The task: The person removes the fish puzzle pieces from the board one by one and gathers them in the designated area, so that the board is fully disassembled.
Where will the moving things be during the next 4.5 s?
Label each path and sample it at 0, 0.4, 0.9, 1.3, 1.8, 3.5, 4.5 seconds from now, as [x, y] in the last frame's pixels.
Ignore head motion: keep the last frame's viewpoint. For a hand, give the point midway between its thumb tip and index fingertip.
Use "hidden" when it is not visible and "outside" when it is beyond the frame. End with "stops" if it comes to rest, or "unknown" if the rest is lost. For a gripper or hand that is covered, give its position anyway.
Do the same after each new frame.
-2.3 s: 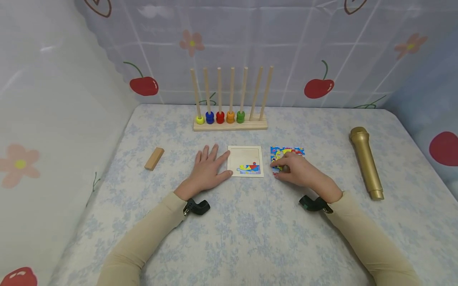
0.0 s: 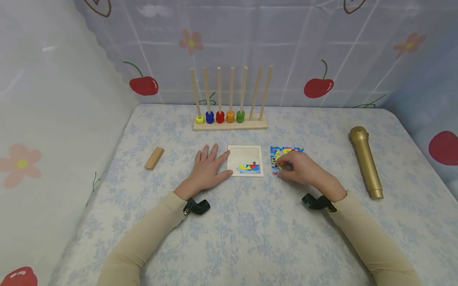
yellow and blue puzzle piece: [244, 169] [244, 169] [244, 169] [243, 169] [243, 169] [242, 168] [287, 161]
right hand: [280, 171] [275, 168] [248, 167] [247, 169] [248, 169] [246, 167] [288, 163]

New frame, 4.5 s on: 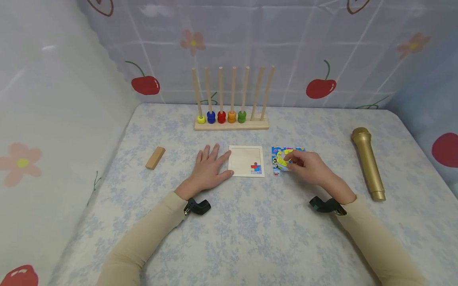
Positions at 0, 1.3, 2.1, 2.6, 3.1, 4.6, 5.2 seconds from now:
right hand: [289, 164] [293, 170] [293, 172] [294, 173] [294, 172] [254, 170] [254, 171]

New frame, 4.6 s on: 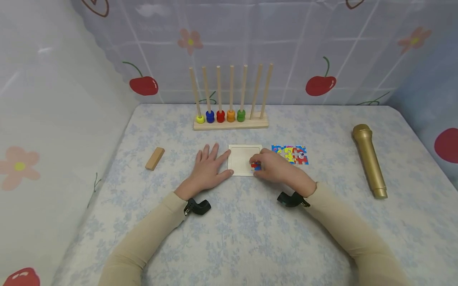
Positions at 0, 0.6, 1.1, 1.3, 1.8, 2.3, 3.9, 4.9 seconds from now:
red and blue corner puzzle piece: [255, 167] [256, 167] [256, 166] [256, 166] [256, 166] [256, 165] [304, 166] [303, 169]
right hand: [254, 169] [254, 170] [254, 170] [254, 170] [254, 170] [253, 167] [305, 165] [306, 168]

